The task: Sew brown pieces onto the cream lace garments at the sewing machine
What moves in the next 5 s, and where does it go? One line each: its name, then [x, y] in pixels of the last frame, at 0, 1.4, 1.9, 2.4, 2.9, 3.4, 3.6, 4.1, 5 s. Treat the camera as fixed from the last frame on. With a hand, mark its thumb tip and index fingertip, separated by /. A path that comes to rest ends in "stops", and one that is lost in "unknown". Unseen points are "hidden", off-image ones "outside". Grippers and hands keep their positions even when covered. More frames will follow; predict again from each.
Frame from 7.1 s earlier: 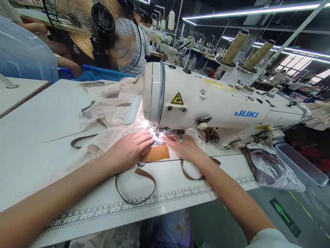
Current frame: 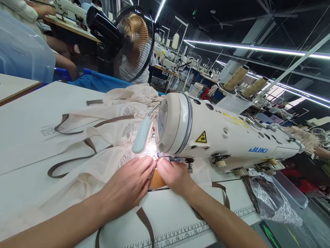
right hand: [161, 165]/[160, 169] [165, 161]/[164, 164] [167, 162]/[162, 161] [167, 162]/[162, 159] [168, 163]/[164, 165] [167, 166]/[162, 163] [167, 166]/[162, 165] [168, 168]/[163, 163] [170, 161]/[164, 160]

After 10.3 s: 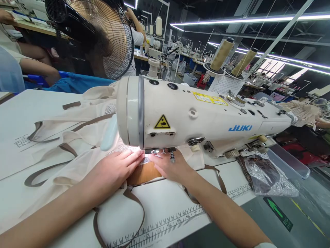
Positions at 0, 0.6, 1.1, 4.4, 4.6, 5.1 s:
cream lace bra with brown straps: [118, 149] [118, 151] [115, 154] [90, 149] stops
cream lace bra with brown straps: hidden hidden hidden outside [142, 210] [141, 176]
left hand: [126, 164]/[142, 157] [127, 164]/[144, 158] [129, 167]/[142, 160] outside/[70, 234] [110, 192]/[122, 176] [123, 182]/[119, 175]
right hand: [160, 160]/[152, 157] [159, 161]/[151, 157] [156, 161]/[151, 157] [166, 238]/[176, 223] [170, 167]/[181, 165] [164, 157]/[164, 155]

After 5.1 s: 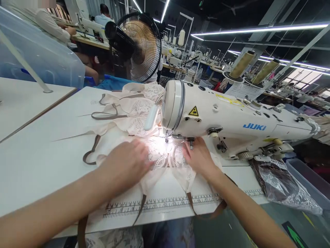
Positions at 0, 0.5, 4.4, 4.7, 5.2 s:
cream lace bra with brown straps: [162, 158] [150, 142] [162, 141] [151, 141] [149, 139]
small brown ribbon bow: hidden hidden [231, 165] [163, 150] [166, 145]
left hand: [151, 158]/[147, 154] [149, 149]/[162, 148] [161, 154]/[167, 150] [158, 154]/[166, 149] [158, 153]/[166, 148]
right hand: [181, 148]/[181, 147] [175, 149]/[171, 151] [238, 169]/[234, 170] [165, 153]/[166, 155] [169, 147]/[167, 150]

